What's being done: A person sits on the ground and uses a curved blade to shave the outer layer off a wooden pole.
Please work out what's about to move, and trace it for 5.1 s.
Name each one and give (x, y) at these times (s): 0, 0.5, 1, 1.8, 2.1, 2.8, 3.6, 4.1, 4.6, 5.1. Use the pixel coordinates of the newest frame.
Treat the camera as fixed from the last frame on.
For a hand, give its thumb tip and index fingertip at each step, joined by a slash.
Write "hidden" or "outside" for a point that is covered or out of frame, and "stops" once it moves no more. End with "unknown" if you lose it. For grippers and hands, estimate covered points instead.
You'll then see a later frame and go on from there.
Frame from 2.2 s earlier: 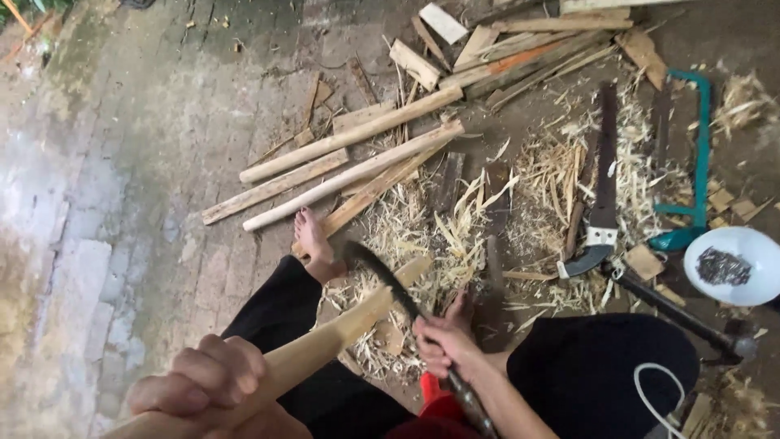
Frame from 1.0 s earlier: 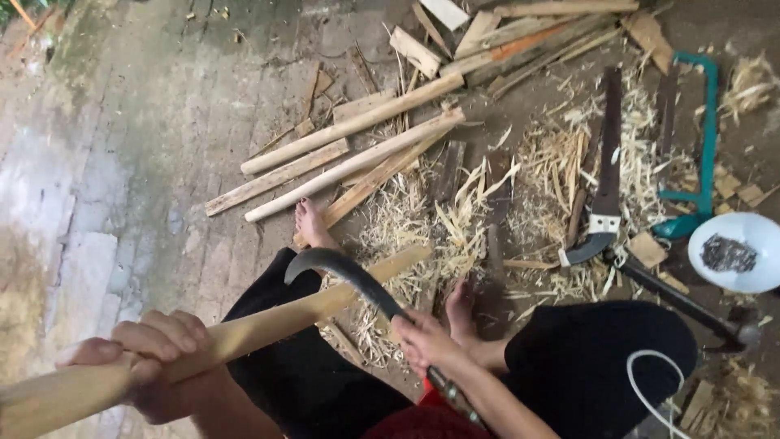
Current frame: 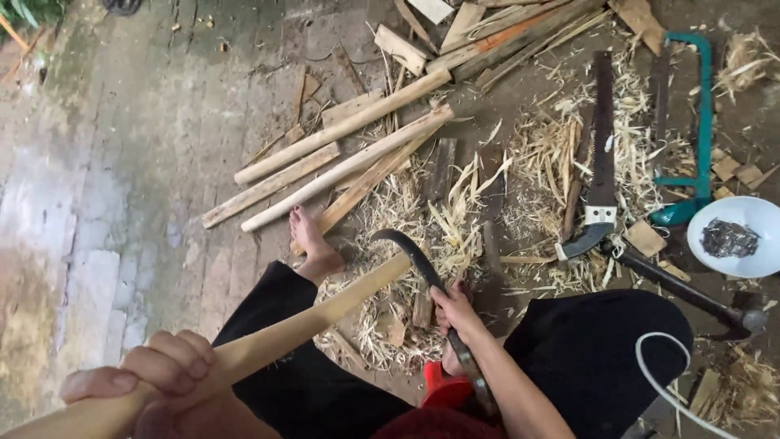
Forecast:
long pale wooden pole: (244, 355) (243, 344) (251, 334) (224, 285) (221, 276) (208, 263) (207, 264) (200, 268) (211, 260) (212, 268)
curved sickle blade: (441, 294) (436, 300) (456, 298) (414, 315) (445, 300) (415, 293) (421, 288) (428, 291) (413, 291) (422, 288)
left hand: (141, 399)/(123, 385) (114, 397)/(102, 373) (171, 367)/(117, 349) (263, 258)/(229, 247) (235, 245)/(224, 248) (204, 230)/(183, 236) (203, 228)/(187, 249) (197, 238)/(181, 253) (223, 234)/(207, 239) (202, 252)/(184, 252)
right hand: (434, 290)/(437, 301) (431, 298)/(431, 306) (451, 297)/(446, 304) (409, 317)/(472, 271) (435, 278)/(431, 294) (410, 284)/(417, 283) (418, 271)/(417, 284) (409, 285)/(422, 290) (400, 283)/(403, 292) (420, 272)/(421, 290)

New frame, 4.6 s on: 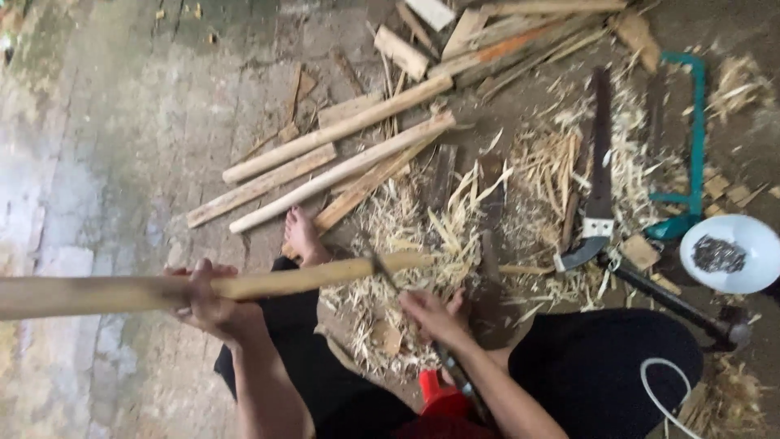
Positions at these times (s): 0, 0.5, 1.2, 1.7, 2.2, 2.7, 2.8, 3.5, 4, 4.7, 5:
long pale wooden pole: (207, 290) (210, 300) (207, 295) (201, 300) (204, 306) (208, 304) (203, 301) (206, 296) (204, 303) (208, 308) (204, 301)
curved sickle blade: (412, 307) (421, 304) (435, 309) (440, 303) (409, 309) (397, 313) (412, 305) (396, 308) (417, 307) (435, 306) (410, 315)
left hand: (220, 264)/(202, 267) (200, 285)/(180, 285) (193, 275)/(177, 282) (186, 281)/(180, 291) (164, 295)/(175, 286) (161, 291)/(172, 283) (162, 292)/(170, 283) (168, 292)/(175, 282) (159, 293)/(171, 285) (152, 302)/(171, 293) (159, 290)/(170, 283)
right hand: (399, 300)/(402, 307) (419, 289)/(420, 306) (422, 289)/(422, 303) (434, 285)/(435, 299) (404, 296)/(405, 307) (392, 309)/(398, 318) (407, 294)/(409, 307) (396, 316)/(401, 313) (404, 302)/(411, 312) (422, 299)/(428, 307) (405, 308)/(410, 319)

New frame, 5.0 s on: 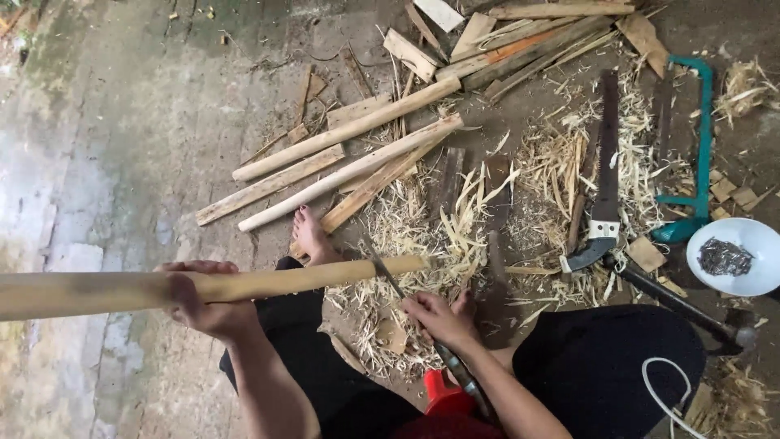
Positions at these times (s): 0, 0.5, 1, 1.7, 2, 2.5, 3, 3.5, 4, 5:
long pale wooden pole: (210, 289) (212, 298) (221, 294) (221, 300) (220, 301) (229, 291) (221, 293) (227, 291) (223, 293) (225, 298)
curved sickle blade: (412, 310) (413, 305) (393, 321) (416, 314) (430, 310) (402, 319) (441, 309) (401, 322) (409, 318) (396, 331)
left hand: (165, 276)/(176, 270) (173, 286)/(176, 281) (173, 282)/(175, 277) (179, 290)/(178, 274) (184, 288)/(186, 279) (190, 280)/(182, 266) (184, 278)/(178, 269) (189, 275)/(179, 267) (172, 274)/(184, 280) (181, 282)/(176, 270)
right hand: (408, 302)/(412, 314) (402, 306)/(407, 313) (389, 326)/(395, 324) (406, 313)/(410, 319) (420, 303)/(419, 304) (393, 325)/(398, 326) (426, 300)/(427, 305) (392, 328)/(396, 326) (399, 320)/(403, 320) (391, 337)/(393, 336)

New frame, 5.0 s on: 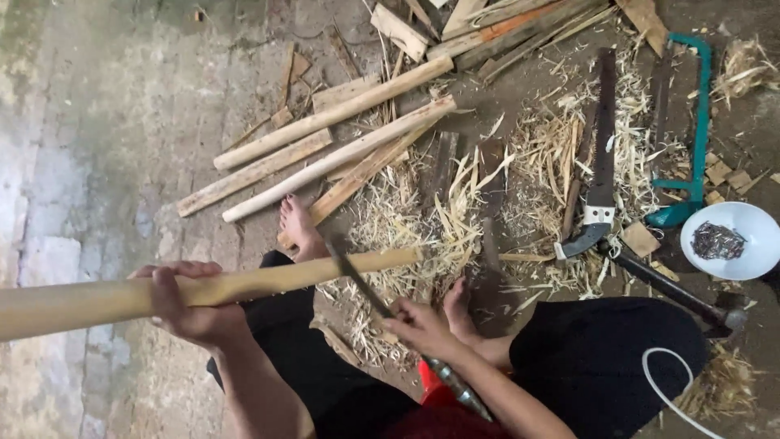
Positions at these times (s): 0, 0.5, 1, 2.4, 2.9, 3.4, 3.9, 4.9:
curved sickle blade: (390, 317) (415, 309) (411, 302) (398, 311) (394, 307) (424, 296) (432, 295) (394, 306)
left hand: (160, 277)/(155, 264) (162, 279)/(164, 270) (156, 281)/(150, 271) (170, 274)/(157, 267) (155, 287)/(137, 276) (154, 277)/(142, 267) (148, 271)/(158, 266) (155, 274)/(149, 274)
right hand: (386, 324)/(388, 323) (402, 297)/(403, 301) (402, 299)/(405, 305) (392, 319)/(394, 312) (387, 319)/(391, 316) (419, 291)/(416, 289) (413, 289)/(415, 288) (384, 316)/(388, 311)

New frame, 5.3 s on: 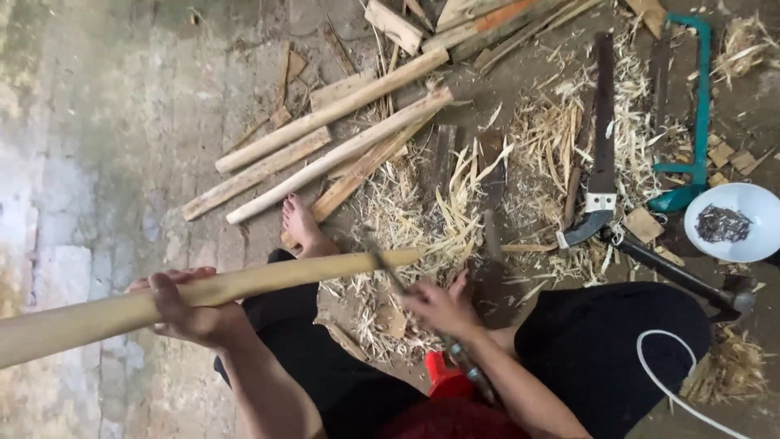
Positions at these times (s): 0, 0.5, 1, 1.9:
curved sickle blade: (412, 304) (389, 314) (431, 306) (424, 302)
left hand: (151, 283)/(167, 282) (161, 282)/(165, 279) (172, 281)/(170, 278) (146, 289)/(149, 277)
right hand: (403, 301)/(400, 299) (383, 326)/(386, 320) (415, 292)/(413, 291) (409, 292)/(410, 281)

